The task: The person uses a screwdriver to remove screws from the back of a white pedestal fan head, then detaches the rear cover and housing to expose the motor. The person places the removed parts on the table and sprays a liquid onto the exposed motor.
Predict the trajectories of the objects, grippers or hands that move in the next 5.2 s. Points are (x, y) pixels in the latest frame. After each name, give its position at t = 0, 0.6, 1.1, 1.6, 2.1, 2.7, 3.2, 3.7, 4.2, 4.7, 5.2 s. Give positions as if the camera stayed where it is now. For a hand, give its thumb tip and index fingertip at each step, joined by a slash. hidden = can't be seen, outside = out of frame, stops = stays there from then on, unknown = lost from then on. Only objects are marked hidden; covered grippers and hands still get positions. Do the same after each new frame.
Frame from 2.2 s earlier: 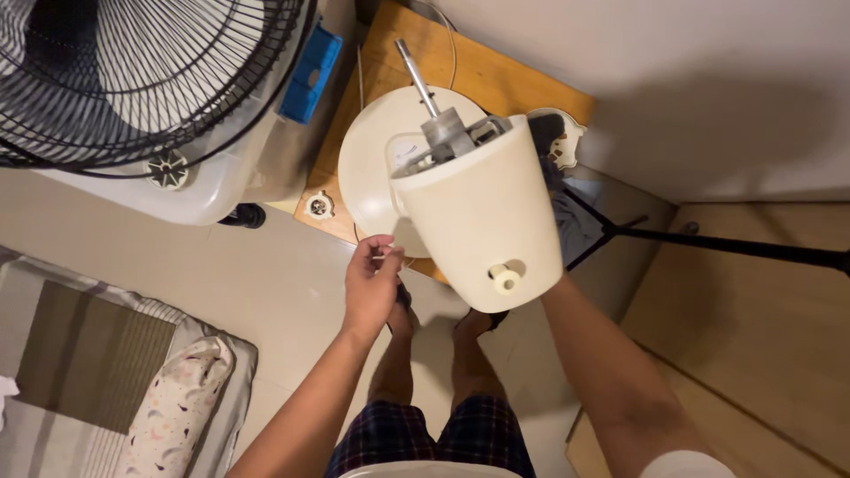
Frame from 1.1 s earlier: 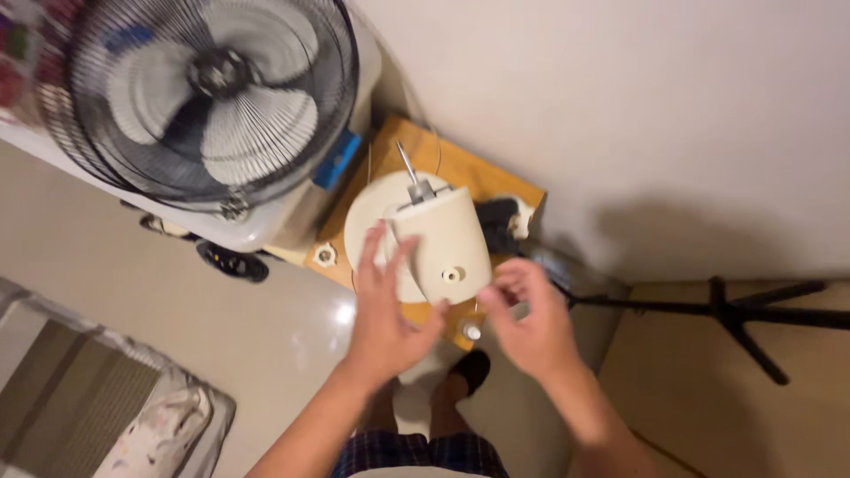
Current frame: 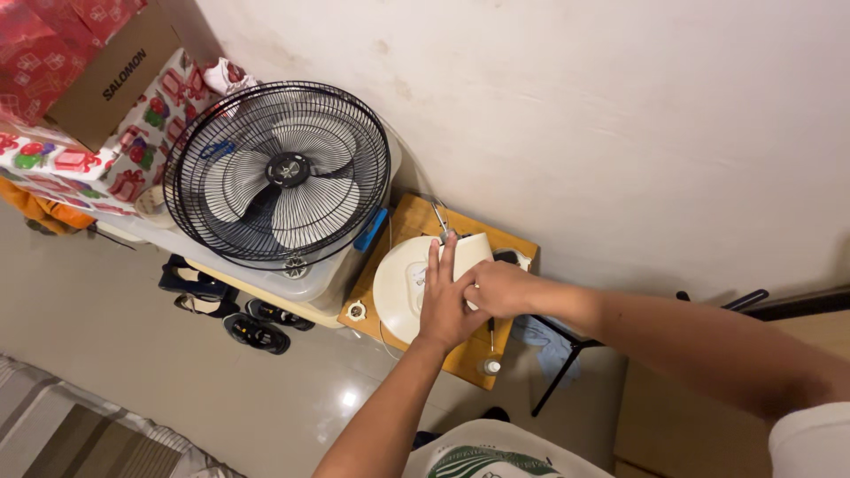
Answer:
cream plastic motor cover: (469, 260) (470, 267) (468, 267) (462, 272) (459, 274) (458, 274) (459, 268) (465, 282) (483, 334) (474, 372) (430, 368)
left hand: (487, 311)/(486, 266) (493, 301)/(486, 262) (484, 281)/(441, 237) (462, 263)/(429, 242) (467, 277)/(421, 244) (467, 276)/(419, 249) (467, 266)/(448, 252) (475, 281)/(456, 266) (496, 338)/(477, 310) (486, 381)/(483, 352) (439, 371)/(434, 352)
right hand: (470, 294)/(466, 293) (468, 219)/(488, 241) (525, 253)/(516, 241) (480, 273)/(480, 272) (473, 284)/(479, 275) (479, 283)/(473, 282) (485, 275)/(473, 274) (492, 290)/(479, 285) (509, 346)/(499, 332) (533, 349)/(517, 343) (411, 227)/(402, 227)

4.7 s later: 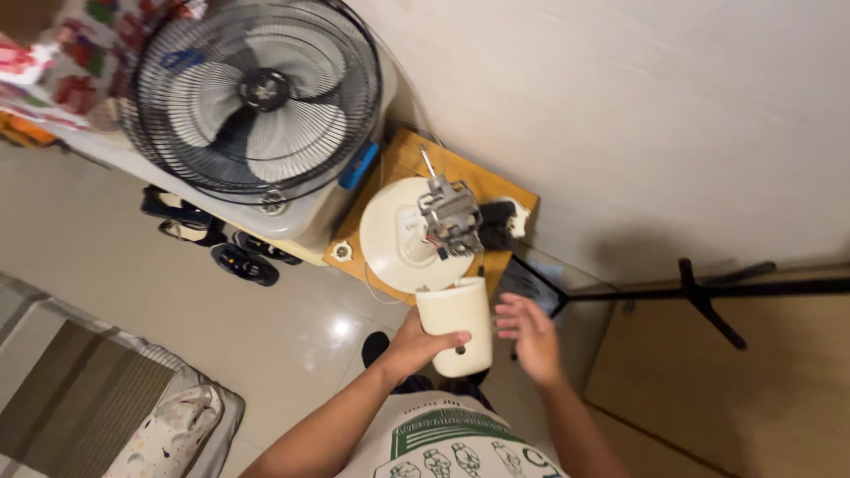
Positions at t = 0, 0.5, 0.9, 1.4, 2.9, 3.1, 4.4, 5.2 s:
cream plastic motor cover: (456, 327) (412, 318) (382, 300) (278, 147) (306, 146) stops
small clear spray bottle: (478, 317) (478, 317) (478, 317) (478, 317) (478, 317) (478, 317) (481, 308) (491, 293)
left hand: (467, 337)/(468, 307) (420, 323)/(417, 302) (389, 300)/(387, 281) (306, 165)/(221, 117) (414, 239)/(388, 203) (417, 279)/(397, 248) (447, 318)/(428, 303) (499, 321)/(472, 314)
right hand: (521, 306)/(505, 298) (398, 167)/(389, 167) (360, 105)/(366, 99) (466, 138)/(442, 144) (557, 260)/(543, 257) (538, 283)/(528, 279) (481, 297)/(483, 290) (521, 254)/(488, 275)

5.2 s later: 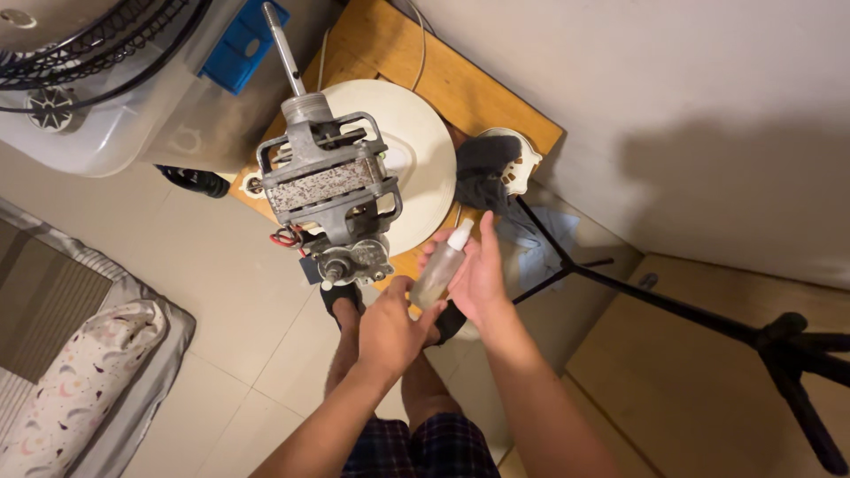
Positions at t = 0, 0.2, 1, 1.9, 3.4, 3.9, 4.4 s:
small clear spray bottle: (441, 267) (442, 266) (419, 250) (414, 263) (363, 247) (326, 220) (302, 193)
left hand: (445, 306)/(412, 289) (443, 304)/(410, 284) (331, 253)/(335, 248) (313, 188)/(323, 183) (356, 223)/(374, 229) (329, 190)/(342, 208) (302, 154)/(331, 181)
right hand: (494, 216)/(442, 240) (494, 216)/(444, 244) (425, 193)/(406, 227) (431, 207)/(407, 243) (353, 253)/(375, 225) (313, 227)/(343, 200) (297, 201)/(327, 174)

